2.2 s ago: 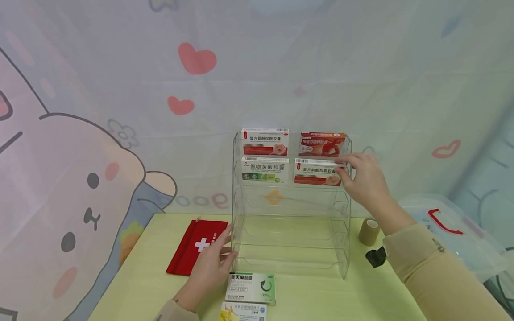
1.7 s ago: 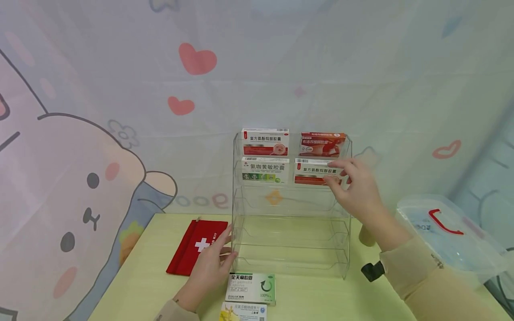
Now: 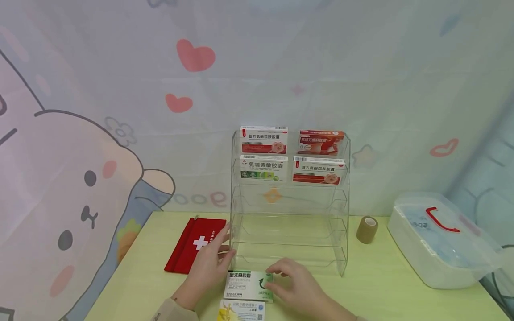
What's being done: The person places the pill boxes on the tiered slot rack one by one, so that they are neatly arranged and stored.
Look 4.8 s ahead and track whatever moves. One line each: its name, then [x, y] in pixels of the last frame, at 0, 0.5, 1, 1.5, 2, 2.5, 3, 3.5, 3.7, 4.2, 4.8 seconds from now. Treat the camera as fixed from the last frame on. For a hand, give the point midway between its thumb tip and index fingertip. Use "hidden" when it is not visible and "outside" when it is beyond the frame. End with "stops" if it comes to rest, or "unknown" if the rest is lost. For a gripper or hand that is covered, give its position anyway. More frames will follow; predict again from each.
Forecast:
white and green pill box: [249, 285] [249, 285] [252, 287] [253, 289] [254, 287] [262, 269] [274, 241] [274, 205] [275, 196] [271, 188] [262, 196]
right hand: [263, 272] [259, 280] [263, 277] [264, 277] [266, 276] [274, 261] [286, 238] [287, 204] [287, 194] [283, 187] [274, 192]

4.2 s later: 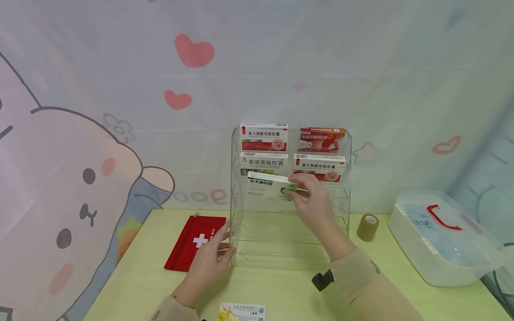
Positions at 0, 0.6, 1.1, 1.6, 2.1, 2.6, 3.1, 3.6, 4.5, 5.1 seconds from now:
white and green pill box: [271, 186] [262, 194] [259, 197] stops
right hand: [283, 185] [274, 190] [271, 192] [270, 193] [271, 193] [273, 193] [280, 198] [279, 214] [266, 262] [256, 290]

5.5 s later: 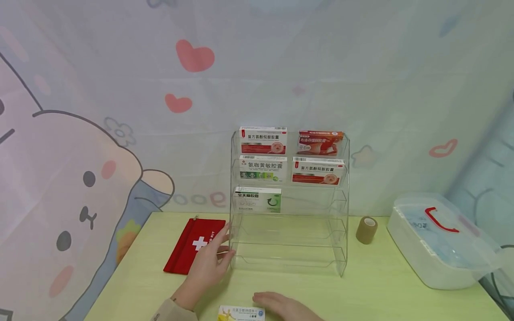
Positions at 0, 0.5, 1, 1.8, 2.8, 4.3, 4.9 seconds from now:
white and yellow pill box: [242, 315] [242, 315] [242, 314] [246, 316] [293, 248] [319, 187] [315, 199]
right hand: [253, 303] [254, 307] [256, 306] [260, 305] [302, 246] [326, 186] [319, 191]

